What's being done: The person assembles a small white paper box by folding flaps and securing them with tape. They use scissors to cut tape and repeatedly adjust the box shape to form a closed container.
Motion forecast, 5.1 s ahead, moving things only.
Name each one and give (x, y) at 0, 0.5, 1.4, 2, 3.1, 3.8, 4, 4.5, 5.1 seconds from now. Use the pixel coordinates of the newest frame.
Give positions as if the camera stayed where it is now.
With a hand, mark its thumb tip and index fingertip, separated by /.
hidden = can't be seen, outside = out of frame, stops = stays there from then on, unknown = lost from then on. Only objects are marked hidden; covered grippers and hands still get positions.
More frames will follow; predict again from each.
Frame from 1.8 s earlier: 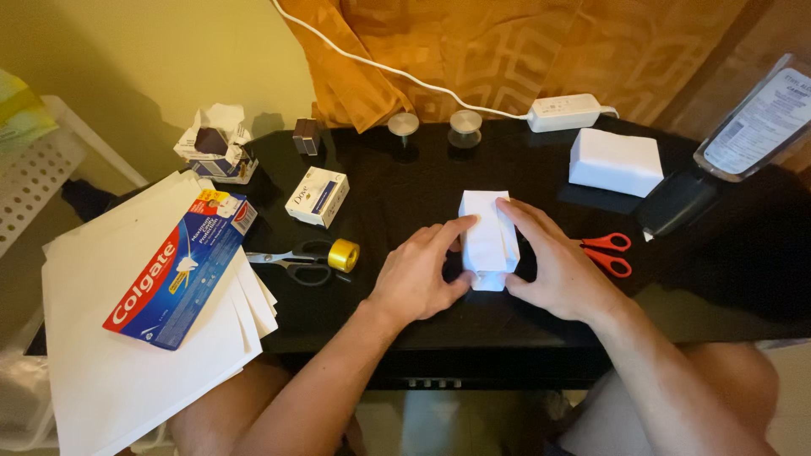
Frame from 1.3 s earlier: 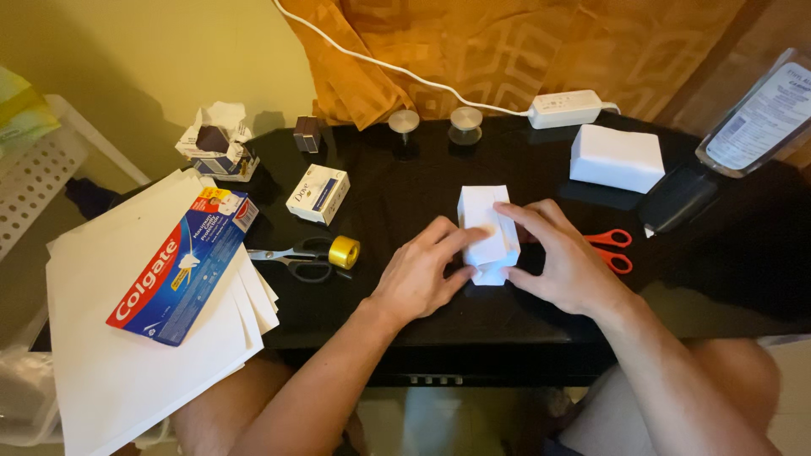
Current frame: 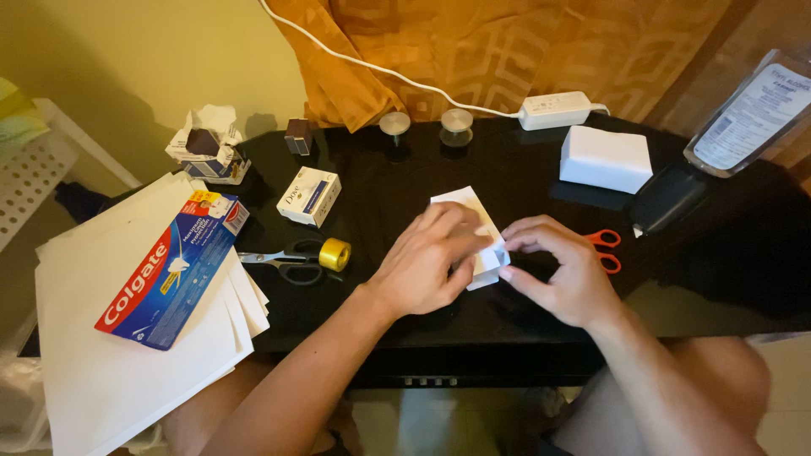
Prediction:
left hand: (468, 266)/(491, 243) (466, 260)/(499, 242) (466, 256)/(500, 249) (473, 257)/(501, 250) (475, 256)/(499, 247) (461, 251)/(496, 244) (461, 253)/(497, 245) (485, 272)/(496, 242) (477, 262)/(494, 242)
right hand: (505, 270)/(507, 249) (504, 258)/(513, 246) (504, 256)/(516, 248) (502, 255)/(518, 262) (498, 250)/(518, 261) (503, 263)/(509, 253) (501, 255)/(510, 240) (493, 255)/(503, 242) (496, 253)/(501, 241)

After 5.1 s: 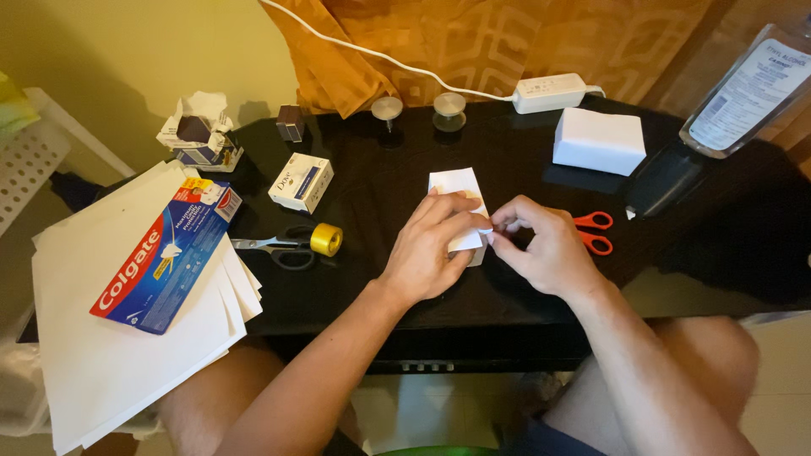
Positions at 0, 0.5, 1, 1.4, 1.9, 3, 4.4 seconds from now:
left hand: (470, 247)/(487, 226) (468, 247)/(483, 225) (472, 251)/(483, 225) (474, 250)/(483, 225) (468, 248)/(485, 222) (466, 247)/(472, 223) (465, 255)/(471, 219)
right hand: (490, 238)/(495, 226) (501, 265)/(496, 254) (496, 276)/(483, 258) (501, 279)/(481, 257) (501, 287)/(478, 264) (496, 276)/(487, 259) (497, 281)/(477, 256)

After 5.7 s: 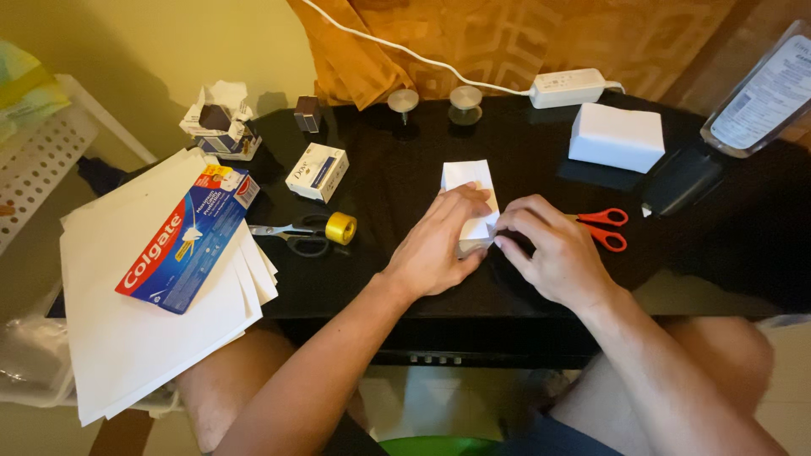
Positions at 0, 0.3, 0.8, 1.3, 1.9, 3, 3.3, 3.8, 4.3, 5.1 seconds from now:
left hand: (480, 253)/(485, 213) (483, 254)/(486, 211) (481, 244)/(496, 209) (480, 243)/(496, 206) (481, 242)/(495, 207) (477, 245)/(496, 209) (479, 247)/(496, 207) (473, 245)/(494, 201) (421, 239)/(451, 207) (446, 235)/(455, 209)
right hand: (498, 243)/(504, 231) (494, 242)/(498, 230) (492, 238)/(510, 236) (492, 239)/(505, 236) (494, 233)/(508, 238) (502, 264)/(496, 248) (500, 280)/(485, 257) (504, 234)/(514, 215) (508, 234)/(491, 208) (477, 234)/(487, 209)

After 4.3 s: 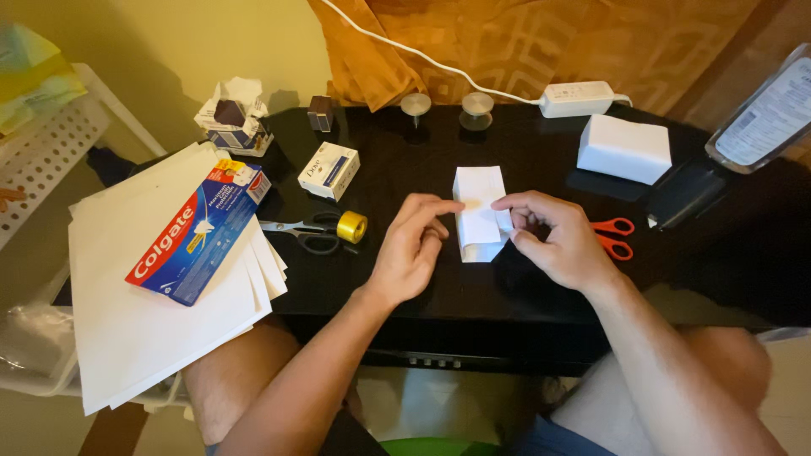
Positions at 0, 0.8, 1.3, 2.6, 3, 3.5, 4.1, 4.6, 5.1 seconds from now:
left hand: (431, 238)/(462, 208) (455, 235)/(465, 210) (459, 240)/(469, 219) (455, 227)/(463, 215) (461, 230)/(463, 220) stops
right hand: (516, 237)/(499, 211) (486, 235)/(497, 211) (484, 237)/(477, 221) (477, 233)/(483, 226) (472, 232)/(477, 225) (471, 231)/(478, 227) (491, 234)/(486, 217) (510, 229)/(495, 204) (493, 230)/(489, 210)

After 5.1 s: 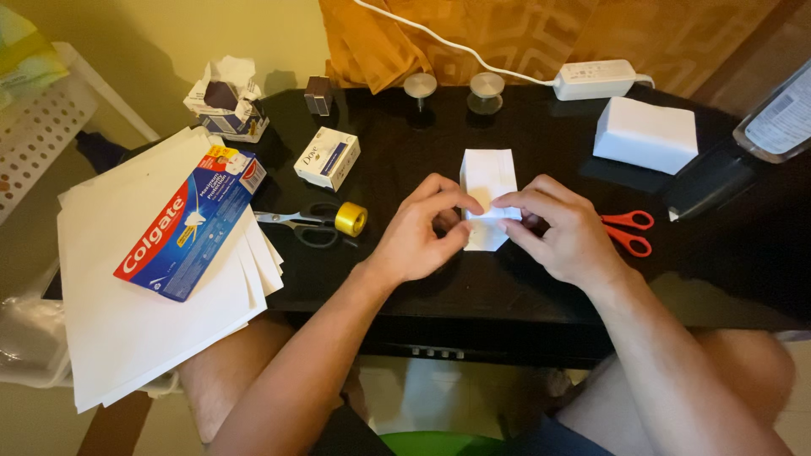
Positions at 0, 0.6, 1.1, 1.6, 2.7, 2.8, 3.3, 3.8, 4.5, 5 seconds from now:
yellow tape roll: (351, 219) (351, 219) (351, 219) (372, 224) (476, 279) (476, 281) (462, 282) (455, 275) (452, 269) (447, 267)
red-handled scissors: (620, 229) (620, 229) (620, 229) (620, 229) (620, 229) (620, 229) (620, 229) (615, 233) (618, 233) (595, 281)
left hand: (467, 230)/(479, 212) (472, 218)/(477, 200) (459, 216)/(454, 183) (386, 230)/(372, 196) (467, 279)/(473, 264) (466, 276)/(470, 266) (458, 269)/(458, 266) (454, 259)/(448, 248) (458, 264)/(454, 248) (453, 266)/(454, 247)
right hand: (504, 227)/(500, 205) (505, 232)/(492, 203) (504, 222)/(498, 199) (561, 222)/(558, 189) (481, 274)/(469, 246) (480, 273)/(472, 249) (474, 275)/(476, 270) (620, 235)/(626, 218) (648, 248)/(655, 237) (609, 300)/(623, 297)

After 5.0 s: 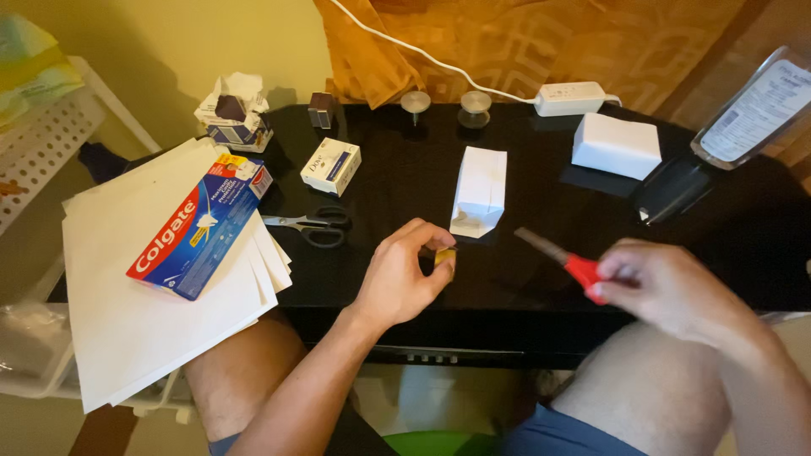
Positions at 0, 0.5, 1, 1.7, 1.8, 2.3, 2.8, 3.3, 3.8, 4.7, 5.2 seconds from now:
white paper box with open flaps: (479, 191) (479, 191) (479, 191) (479, 191) (479, 191) (479, 191) (479, 191) (479, 191) (480, 192) (482, 190) (486, 210)
yellow tape roll: (445, 261) (444, 266) (441, 270) (441, 269) (443, 269) (446, 270) (449, 268) (441, 264) (396, 219) (392, 231) hidden
red-handled scissors: (577, 266) (501, 275) (480, 270) (508, 273) (551, 258) (592, 232) (606, 235) stops
small piece of clear tape: hidden hidden hidden hidden hidden (459, 240) (468, 242) hidden hidden (518, 168) (546, 169)
left hand: (450, 261)/(450, 244) (448, 269)/(449, 249) (451, 273)/(448, 251) (451, 272)/(444, 235) (451, 274)/(446, 230) (453, 273)/(455, 236) (457, 273)/(460, 236) (447, 267)/(447, 219) (401, 213)/(410, 188) (497, 228)/(456, 136) (484, 236)/(469, 145)
right hand: (590, 292)/(601, 290) (533, 308)/(545, 283) (517, 300)/(529, 280) (545, 306)/(557, 283) (574, 295)/(589, 278) (610, 260)/(633, 252) (498, 257)/(503, 237) (488, 242)/(490, 238) (496, 221)/(507, 159) (501, 198)/(526, 175) (518, 197)/(552, 174)

